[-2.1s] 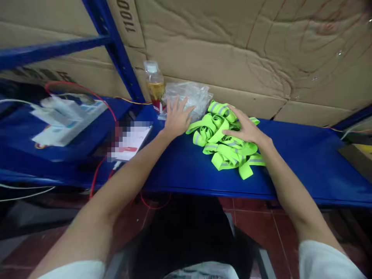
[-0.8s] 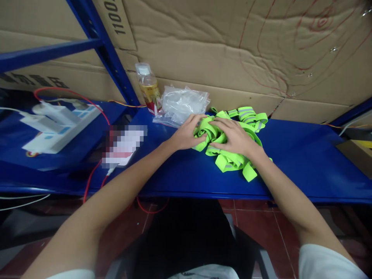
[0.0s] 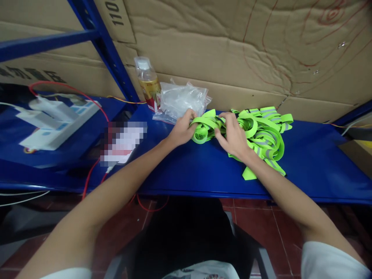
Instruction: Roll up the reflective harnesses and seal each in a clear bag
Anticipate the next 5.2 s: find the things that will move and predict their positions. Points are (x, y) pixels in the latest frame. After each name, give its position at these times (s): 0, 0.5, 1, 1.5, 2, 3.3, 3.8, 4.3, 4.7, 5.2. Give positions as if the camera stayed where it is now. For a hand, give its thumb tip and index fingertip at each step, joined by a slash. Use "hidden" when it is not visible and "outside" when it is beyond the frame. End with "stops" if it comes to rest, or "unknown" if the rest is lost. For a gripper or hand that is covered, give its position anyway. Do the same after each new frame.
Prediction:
neon reflective harness with black buckle: (208, 126) (207, 126) (219, 125) (211, 125) (220, 132) (211, 134) (213, 131) (212, 130) (212, 138) (222, 143)
left hand: (198, 123)/(198, 120) (205, 116)/(203, 120) (207, 116)/(199, 103) (195, 116)/(199, 102) (222, 145)/(216, 130) (196, 120)/(200, 119) (215, 128)/(210, 116) (209, 119)/(199, 102) (209, 124)/(208, 105) (198, 153)/(201, 136)
right hand: (216, 129)/(215, 116) (210, 145)/(212, 110) (229, 111)/(222, 110) (222, 123)/(225, 101) (229, 114)/(226, 113) (217, 133)/(219, 118) (218, 126)/(222, 135) (232, 115)/(235, 135) (221, 133)/(223, 111) (254, 133)/(247, 137)

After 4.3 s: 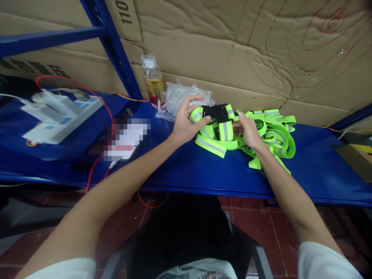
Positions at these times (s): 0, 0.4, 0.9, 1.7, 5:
neon reflective harness with black buckle: (215, 129) (214, 137) (225, 142) (224, 185) (210, 260)
left hand: (212, 119)/(203, 101) (212, 123)/(211, 105) (201, 150)/(204, 134) (181, 167)/(185, 157) (70, 223)/(86, 190)
right hand: (235, 115)/(237, 134) (225, 131)/(226, 111) (256, 133)/(249, 136) unknown

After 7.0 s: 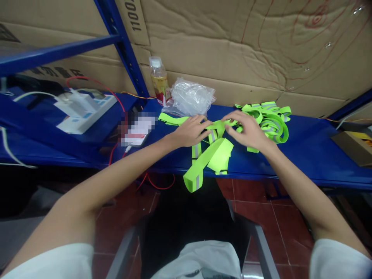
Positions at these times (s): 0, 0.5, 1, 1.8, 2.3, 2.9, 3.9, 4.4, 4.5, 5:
neon reflective harness with black buckle: (209, 147) (216, 148) (223, 154) (211, 151) (212, 152) (209, 149) (207, 152) (211, 152) (212, 152) (207, 148)
left hand: (209, 131)/(210, 126) (213, 125)/(208, 128) (212, 128)/(207, 131) (205, 138)/(208, 134) (200, 131)/(199, 135) (198, 135)/(198, 140) (197, 135)/(195, 139) unknown
right hand: (227, 128)/(221, 120) (229, 169)/(226, 151) (268, 205)/(264, 186) (218, 157)/(225, 142) (231, 155)/(227, 154) (224, 145)/(223, 131) (219, 163)/(219, 159) (234, 154)/(236, 152) (232, 157)/(231, 152) (223, 153)/(231, 167)

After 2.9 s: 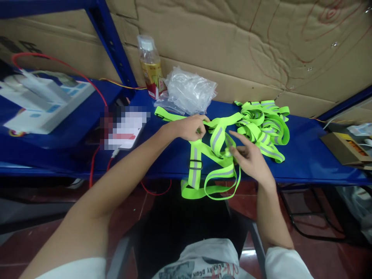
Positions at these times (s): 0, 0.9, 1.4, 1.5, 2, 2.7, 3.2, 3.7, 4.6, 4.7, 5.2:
neon reflective harness with black buckle: (210, 151) (208, 155) (213, 154) (214, 155) (209, 150) (206, 154) (210, 154) (212, 154) (211, 164) (212, 162) (209, 155)
right hand: (229, 148)/(227, 133) (224, 168)/(223, 163) (238, 158)/(239, 155) (236, 161)/(235, 156) (228, 158)/(237, 172) (218, 181)/(215, 171) (225, 184)/(224, 176) (226, 188)/(226, 196) (220, 199)/(219, 201) (220, 198)/(219, 203) (210, 191)/(211, 184)

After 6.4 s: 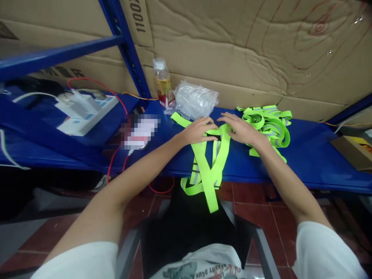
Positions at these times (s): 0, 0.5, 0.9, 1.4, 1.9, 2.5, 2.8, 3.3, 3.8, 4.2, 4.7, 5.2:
neon reflective harness with black buckle: (208, 157) (206, 155) (205, 154) (206, 155) (203, 155) (202, 156) (200, 157) (197, 165) (191, 166) (199, 163) (202, 161) (203, 161)
left hand: (216, 140)/(218, 131) (212, 135)/(208, 128) (216, 136)/(214, 123) (214, 133)/(210, 130) (202, 202)/(200, 201) (171, 191)/(184, 184) (167, 185)/(172, 182) unknown
right hand: (231, 132)/(217, 123) (226, 137)/(221, 127) (226, 130)/(225, 122) (224, 133)/(223, 119) (212, 137)/(206, 127) (212, 138)/(197, 133) (211, 139)/(196, 133) (212, 139)/(197, 133) (211, 139)/(197, 133) (212, 139)/(197, 133) (215, 137)/(213, 124) (218, 132)/(216, 123)

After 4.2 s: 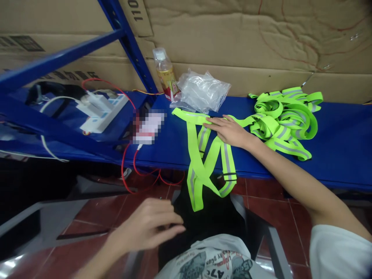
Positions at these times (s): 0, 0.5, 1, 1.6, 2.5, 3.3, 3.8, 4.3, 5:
neon reflective harness with black buckle: (206, 157) (209, 155) (209, 155) (208, 153) (213, 156) (217, 174) (220, 158) (216, 148) (219, 167)
left hand: (183, 229)/(182, 228) (210, 127)/(208, 116) (210, 128)/(203, 117) (215, 120)/(199, 118) (225, 130)/(214, 127) (213, 118)/(213, 118) (226, 111)/(226, 110) (211, 99)/(205, 121) (195, 161)/(205, 159)
right hand: (219, 131)/(204, 126) (222, 129)/(220, 115) (225, 124)/(224, 113) (226, 125)/(240, 127) (219, 142)/(221, 138) (217, 151)/(217, 148) (227, 129)/(234, 129) (229, 121)/(235, 121) (257, 167)/(242, 163)

